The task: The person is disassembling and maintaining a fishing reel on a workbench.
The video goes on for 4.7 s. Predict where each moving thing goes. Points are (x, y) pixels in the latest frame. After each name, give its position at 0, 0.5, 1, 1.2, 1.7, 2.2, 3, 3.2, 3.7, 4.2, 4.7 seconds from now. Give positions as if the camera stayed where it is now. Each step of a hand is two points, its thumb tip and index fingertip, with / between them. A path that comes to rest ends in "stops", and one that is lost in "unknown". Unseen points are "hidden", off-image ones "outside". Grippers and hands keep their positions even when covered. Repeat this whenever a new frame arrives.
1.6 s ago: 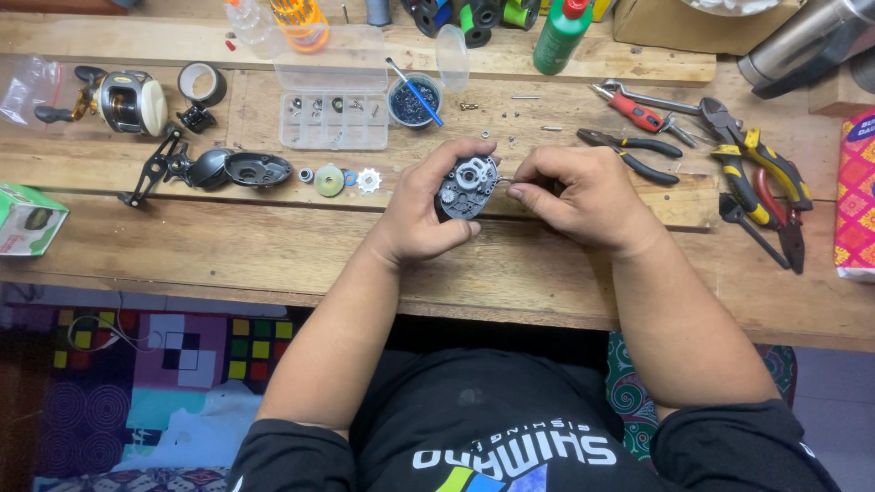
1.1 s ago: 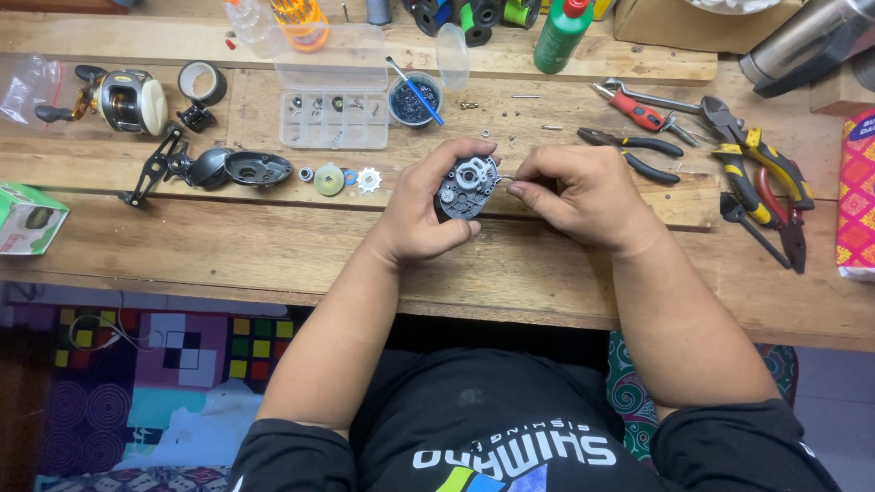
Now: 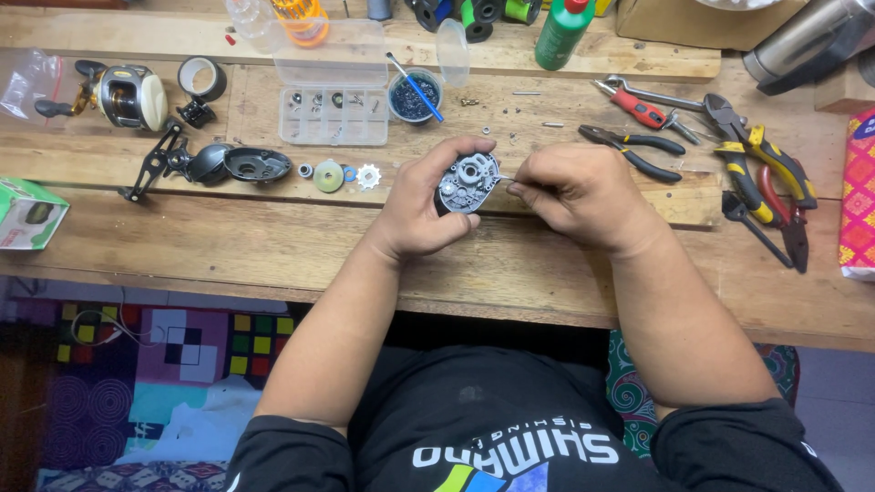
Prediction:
dark oval reel frame: (466, 183) (466, 185) (461, 169) (469, 175) (473, 182) (479, 198) (481, 199) (480, 199) (478, 190) stops
metal tweezers: (510, 179) (535, 174) (580, 114) (585, 119) (573, 113) stops
silver ring-shaped clutch cam: (472, 169) (469, 171) (465, 152) (474, 160) (479, 168) (491, 187) (498, 183) (500, 179) (540, 123) hidden hidden
left hand: (475, 216)/(486, 145) (473, 220)/(488, 146) (457, 211)/(485, 134) (473, 215)/(488, 138) (483, 224)/(493, 147) (474, 229)/(495, 139) (472, 231)/(500, 143) (474, 230)/(499, 144) (470, 225)/(494, 156) (481, 218)/(494, 147) (481, 219)/(494, 147)
right hand: (513, 184)/(515, 191) (528, 178)/(531, 180) (576, 120)/(578, 106) (571, 124)/(574, 103) (512, 169)/(513, 161) (506, 183)/(493, 164) (509, 180)/(501, 167) (510, 175)/(505, 165) (560, 129)/(552, 107) (516, 168)/(519, 163) (511, 169)/(513, 151)

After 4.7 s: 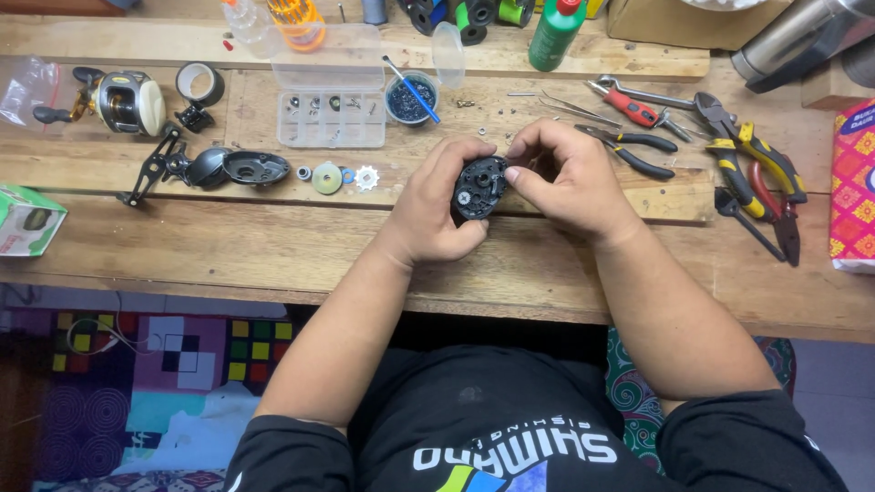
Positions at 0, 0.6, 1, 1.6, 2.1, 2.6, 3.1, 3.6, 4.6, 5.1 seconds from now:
right hand: (509, 171)/(510, 153) (506, 174)/(509, 172) (510, 175)/(520, 174) (511, 174)/(520, 170) (515, 173)/(520, 170) (512, 180)/(515, 178) (510, 180)/(515, 177) (507, 176)/(511, 174) (512, 174)/(506, 154) (508, 170)/(503, 144)

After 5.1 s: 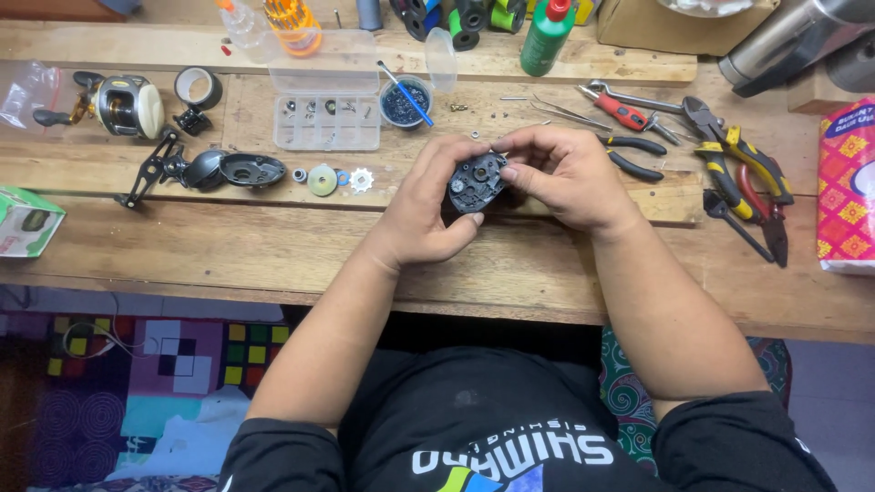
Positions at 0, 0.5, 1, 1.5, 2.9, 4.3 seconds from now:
left hand: (480, 215)/(487, 145) (480, 177)/(477, 166) (485, 188)/(474, 183) (482, 185)/(469, 187) (479, 182)/(470, 182) (485, 184)/(476, 185)
right hand: (500, 170)/(494, 145) (497, 165)/(494, 140) (498, 166)/(493, 151) (495, 167)/(492, 152) (494, 166)/(490, 162) (499, 167)/(491, 165)

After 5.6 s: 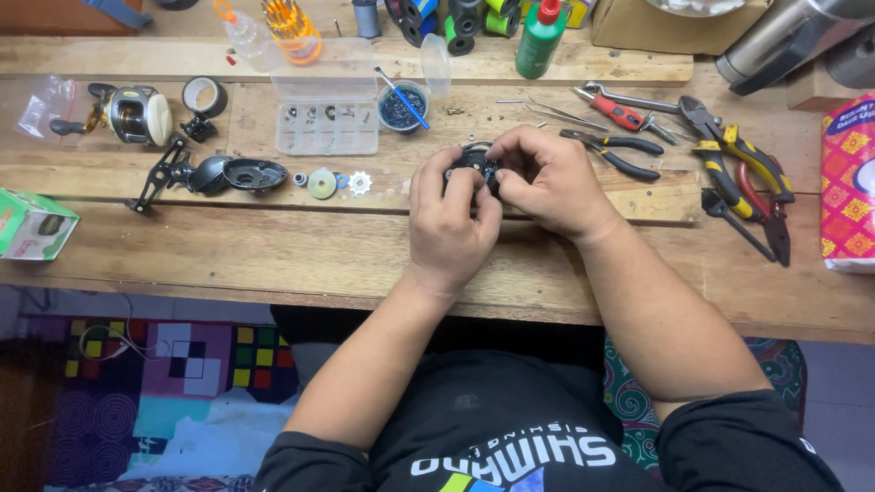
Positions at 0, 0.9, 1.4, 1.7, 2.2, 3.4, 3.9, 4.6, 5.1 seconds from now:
left hand: (480, 189)/(476, 189) (482, 183)/(477, 179) (479, 181)/(475, 177) (475, 181)/(473, 174) (479, 183)/(479, 170) (486, 192)/(490, 180) (485, 190)/(491, 183) (486, 192)/(494, 181) (489, 190)/(498, 178)
right hand: (497, 175)/(490, 157) (502, 174)/(495, 162) (502, 174)/(491, 168) (506, 173)/(494, 169) (511, 174)/(500, 163) stops

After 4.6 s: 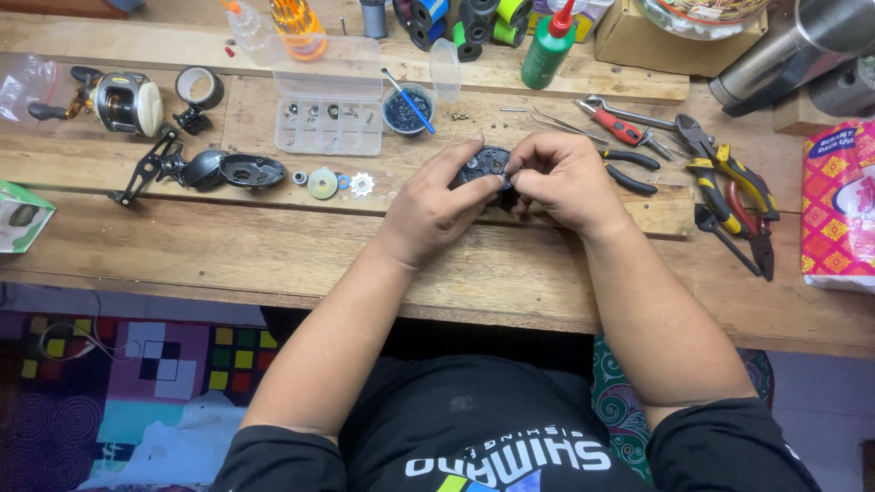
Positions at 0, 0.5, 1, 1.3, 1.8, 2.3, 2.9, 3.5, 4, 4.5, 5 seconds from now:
dark oval reel frame: (487, 171) (489, 169) (497, 166) (497, 164) (498, 165) (501, 165) (498, 164) (473, 160) stops
left hand: (490, 193)/(498, 183) (493, 191)/(503, 180) (505, 187)/(508, 172) (505, 185)/(505, 172) (507, 185)/(506, 172) (508, 184)/(508, 172) (506, 182)/(507, 171) (484, 181)/(482, 170) (481, 179)/(481, 168) stops
right hand: (516, 184)/(506, 172) (516, 178)/(507, 170) (518, 173)/(511, 166) (516, 174)/(512, 166) (519, 177)/(514, 160) (512, 177)/(518, 149) (510, 175)/(515, 141) (498, 213)/(507, 185) (543, 167)/(540, 150) (531, 181)/(529, 158) (507, 199)/(509, 183)

